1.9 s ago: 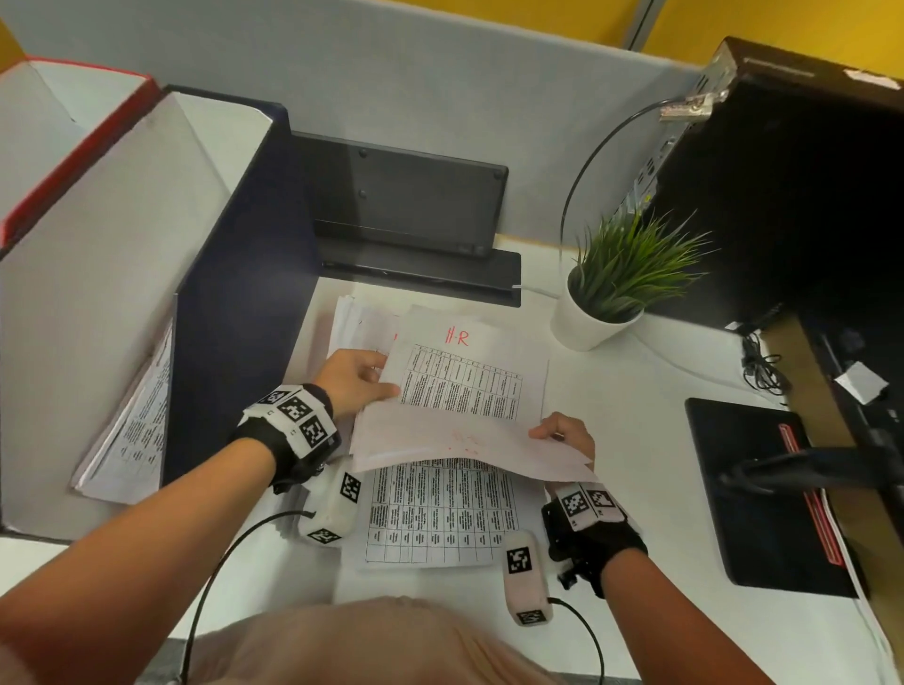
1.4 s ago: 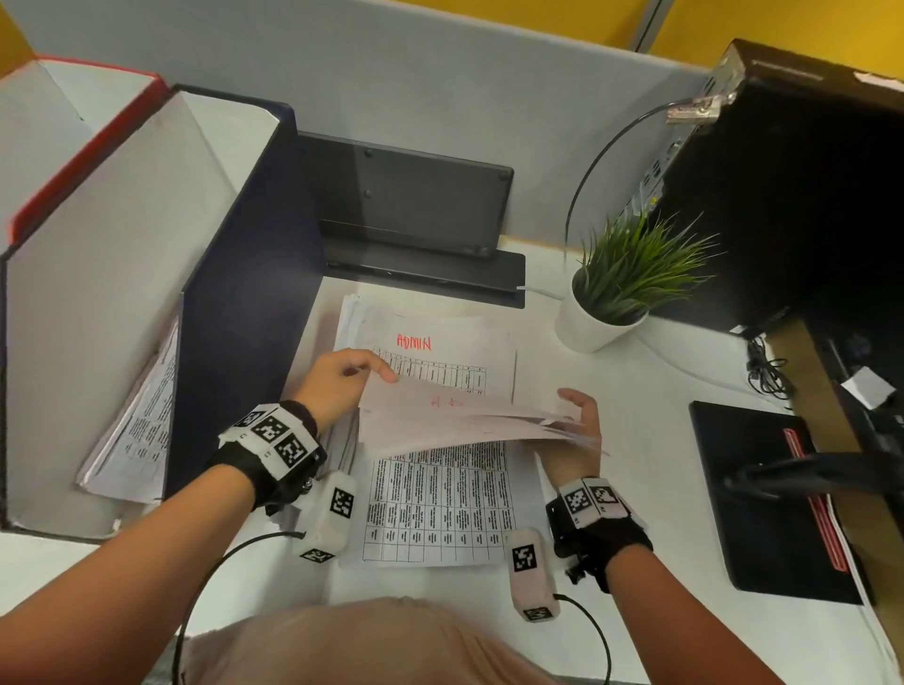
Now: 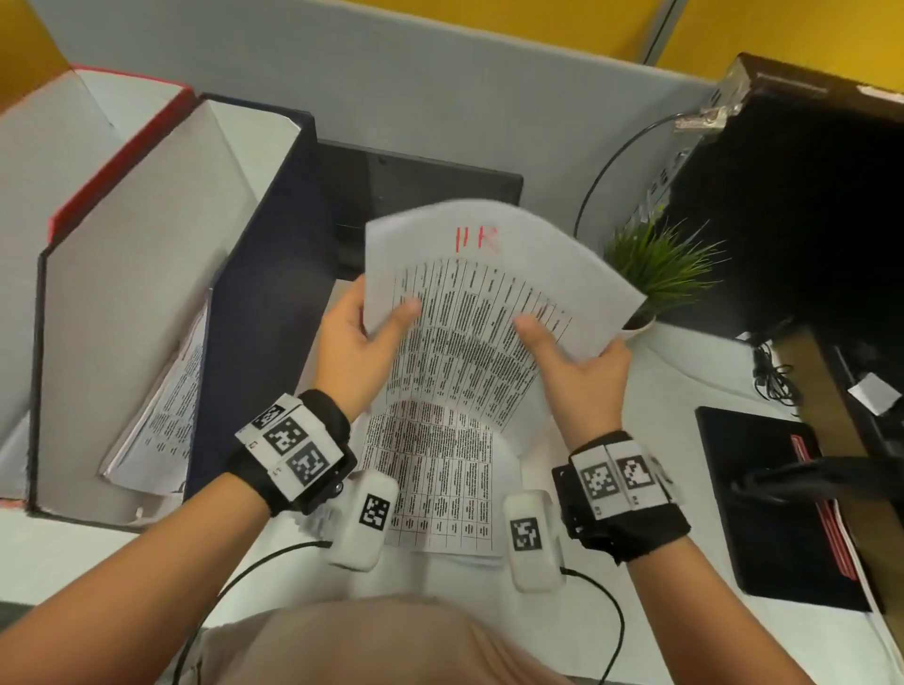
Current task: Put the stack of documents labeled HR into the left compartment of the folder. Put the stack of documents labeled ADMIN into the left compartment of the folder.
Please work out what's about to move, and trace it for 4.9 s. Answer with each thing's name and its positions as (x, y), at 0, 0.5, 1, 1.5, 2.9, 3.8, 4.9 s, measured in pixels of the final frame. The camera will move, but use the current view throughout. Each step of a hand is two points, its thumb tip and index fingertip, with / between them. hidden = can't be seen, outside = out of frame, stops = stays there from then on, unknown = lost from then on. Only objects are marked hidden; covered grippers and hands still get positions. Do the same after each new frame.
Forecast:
stack of printed sheets labeled HR: (473, 325) (485, 254) outside (2, 287) (13, 431) (13, 431) hidden
stack of printed sheets labeled ADMIN: (438, 473) (438, 473) (438, 473) (438, 473) (438, 473) (437, 441) (440, 442)
left hand: (414, 301)/(408, 272) (383, 278)/(385, 278) outside outside (394, 316)/(400, 304) (370, 357)/(389, 354) (359, 341)/(376, 339)
right hand: (522, 323)/(550, 297) (492, 327)/(514, 296) (477, 412)/(513, 388) (486, 438)/(523, 402) (487, 444)/(518, 403) (493, 413)/(517, 387) (503, 424)/(527, 431)

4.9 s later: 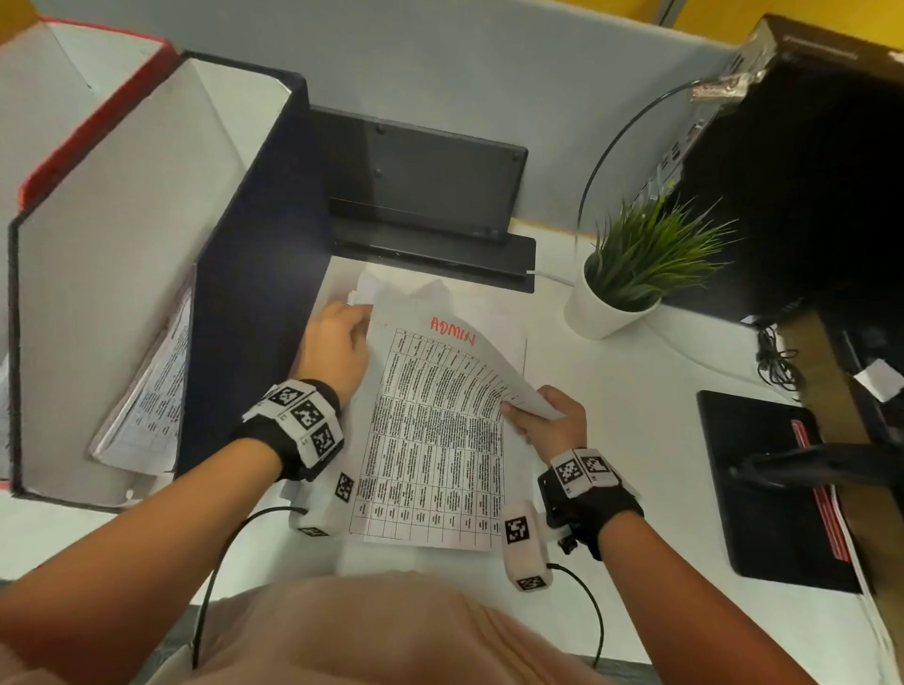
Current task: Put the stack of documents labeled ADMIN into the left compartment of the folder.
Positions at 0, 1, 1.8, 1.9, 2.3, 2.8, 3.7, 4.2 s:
left hand: (355, 320)/(373, 319) (369, 361)/(348, 364) (364, 338)/(374, 336) (356, 333)/(374, 333) (382, 346)/(349, 346) (371, 354)/(362, 360) (360, 359)/(372, 359) (378, 349)/(343, 346)
right hand: (502, 407)/(527, 414) (516, 431)/(513, 415) (503, 411)/(526, 395) (503, 414)/(520, 402) (526, 439)/(527, 432) (524, 424)/(527, 422) (519, 411)/(523, 377) (523, 434)/(531, 430)

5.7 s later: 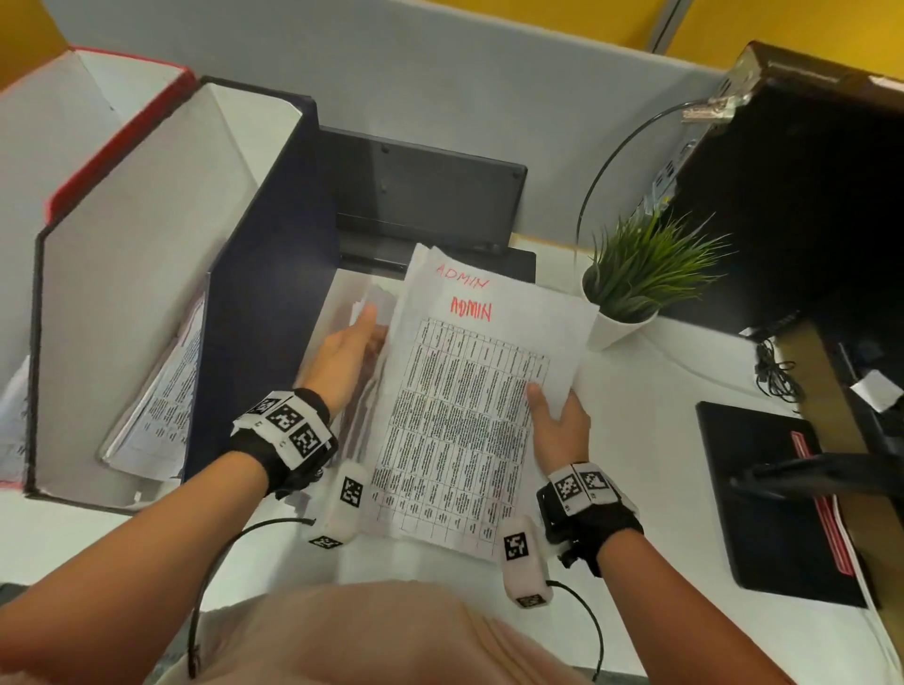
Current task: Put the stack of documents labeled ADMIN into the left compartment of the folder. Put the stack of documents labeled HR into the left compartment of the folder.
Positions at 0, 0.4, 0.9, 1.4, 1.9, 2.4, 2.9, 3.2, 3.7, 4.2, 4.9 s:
stack of printed sheets labeled ADMIN: (469, 403) (484, 330) (469, 317) (463, 268) (75, 185) (189, 337) (163, 400) stops
left hand: (375, 306)/(400, 339) (414, 306)/(408, 266) (409, 283)/(407, 264) (391, 296)/(384, 290) (63, 189)/(14, 178) (188, 342)/(174, 318) (197, 178)/(195, 150) (399, 305)/(399, 288) (388, 373)/(363, 380) (370, 356)/(386, 345) (380, 348)/(373, 349)
right hand: (532, 382)/(540, 376) (553, 311)/(569, 288) (532, 294)/(558, 271) (500, 309)/(531, 278) (489, 407)/(515, 377) (488, 445)/(523, 401) (484, 450)/(515, 402) (484, 452)/(515, 404) (480, 453)/(523, 395) (478, 433)/(522, 377) (503, 438)/(511, 431)

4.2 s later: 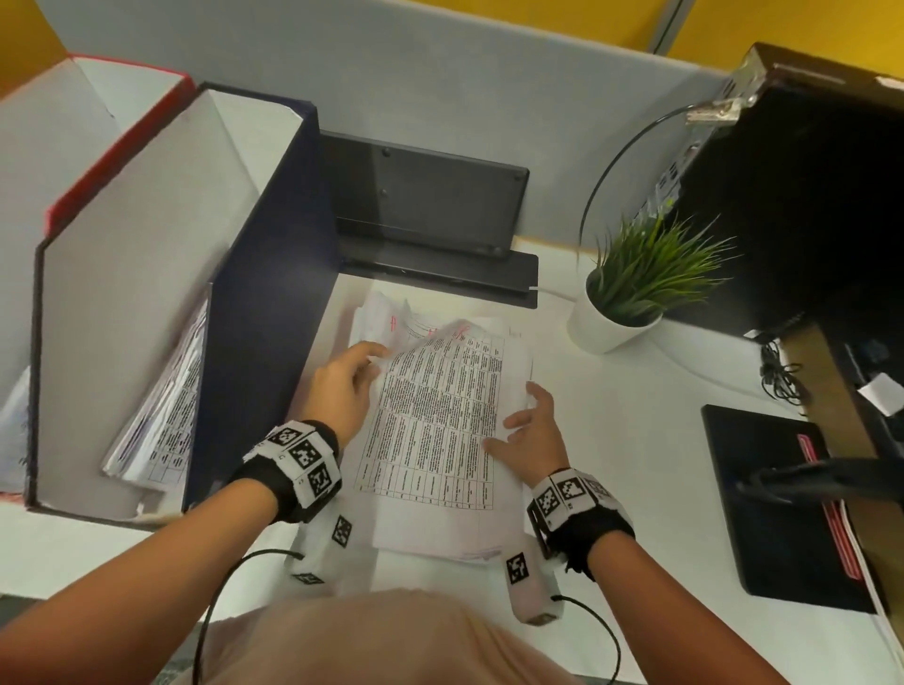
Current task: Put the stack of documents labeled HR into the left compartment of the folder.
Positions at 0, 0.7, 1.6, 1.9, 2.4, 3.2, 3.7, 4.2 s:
stack of printed sheets labeled HR: (435, 427) (440, 440) (444, 435) (443, 442) stops
left hand: (373, 363)/(389, 352) (383, 354)/(376, 355) (369, 351)/(393, 355) (368, 358)/(357, 366) (394, 377)/(365, 375) (383, 350)/(385, 366) (378, 355)/(397, 363) (402, 359)/(382, 361)
right hand: (482, 439)/(526, 382) (508, 444)/(515, 438) (502, 422)/(514, 424) (523, 445)/(522, 441) (516, 443)/(517, 440) (500, 428)/(526, 439) (497, 429)/(541, 390) (527, 442)/(523, 438)

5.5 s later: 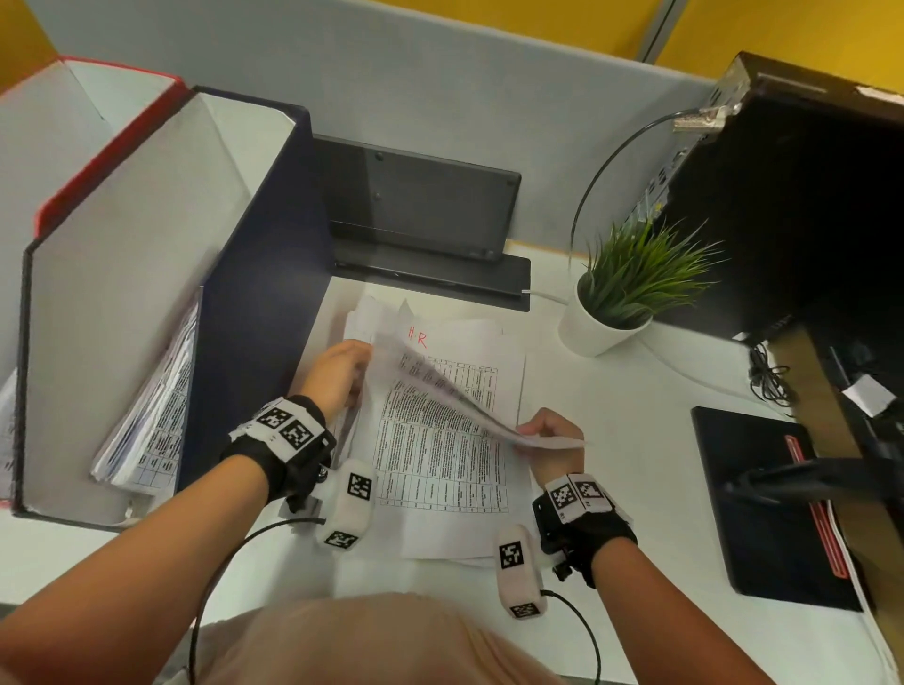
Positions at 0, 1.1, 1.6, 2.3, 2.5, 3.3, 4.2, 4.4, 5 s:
stack of printed sheets labeled HR: (445, 438) (442, 442) (442, 447) (446, 451) (448, 449) (447, 420) (470, 305) (451, 318) (184, 108)
left hand: (366, 360)/(384, 362) (379, 378)/(394, 381) (369, 360)/(371, 372) (392, 388)/(361, 380) (403, 392)/(378, 384) (389, 323)/(398, 350) (398, 317)/(395, 320) (401, 340)/(396, 334) (137, 168)/(119, 150)
right hand: (515, 435)/(523, 435) (503, 423)/(526, 381) (520, 437)/(522, 435) (508, 439)/(525, 448) (504, 437)/(527, 450) (512, 398)/(518, 412) (521, 311)/(541, 287) (494, 340)/(513, 312) (472, 380)/(495, 337)

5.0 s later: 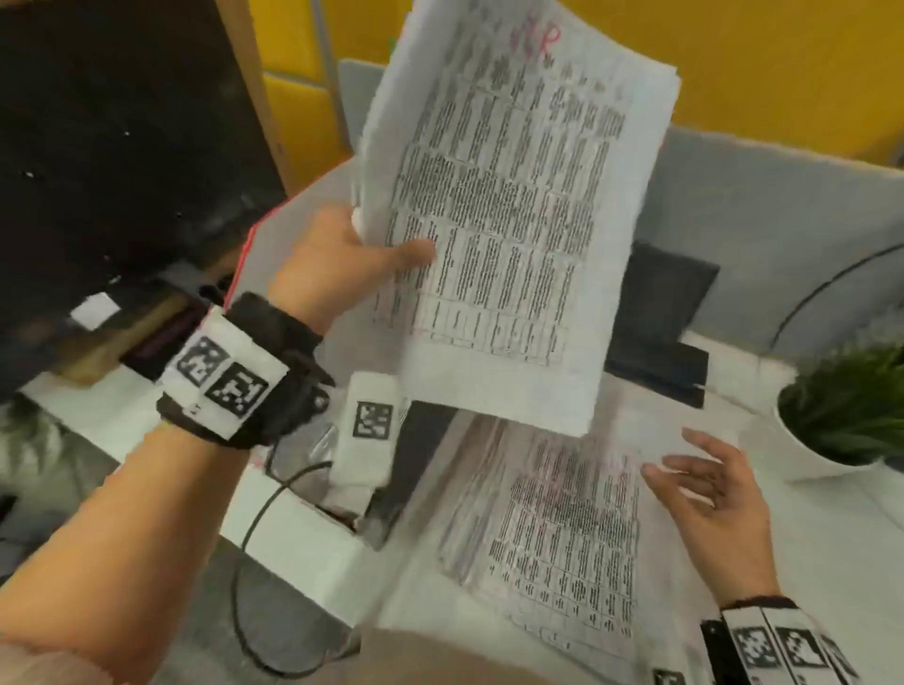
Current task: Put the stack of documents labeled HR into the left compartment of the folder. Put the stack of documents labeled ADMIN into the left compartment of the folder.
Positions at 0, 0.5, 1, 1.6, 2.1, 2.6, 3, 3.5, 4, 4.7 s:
stack of printed sheets labeled HR: (508, 212) (324, 254) (297, 334) (258, 404) stops
stack of printed sheets labeled ADMIN: (565, 530) (565, 530) (565, 530) (565, 530) (565, 530) (565, 530) (562, 519) (580, 524) (569, 535) (587, 532)
left hand: (436, 241)/(423, 226) (270, 279)/(239, 268) (295, 349)/(288, 328) (334, 202)/(352, 185) (552, 408)/(556, 397) (520, 442)/(490, 432) (519, 410)/(526, 411) (522, 404)/(533, 412) (523, 418)/(508, 434) (535, 416)/(553, 422)
right hand: (646, 471)/(681, 433) (615, 550)/(668, 508) (611, 556)/(664, 515) (609, 556)/(663, 510) (610, 550)/(662, 504) (596, 558)/(664, 503) (591, 553)/(617, 496) (656, 546)/(664, 544) (635, 532)/(659, 544) (654, 521)/(673, 499)

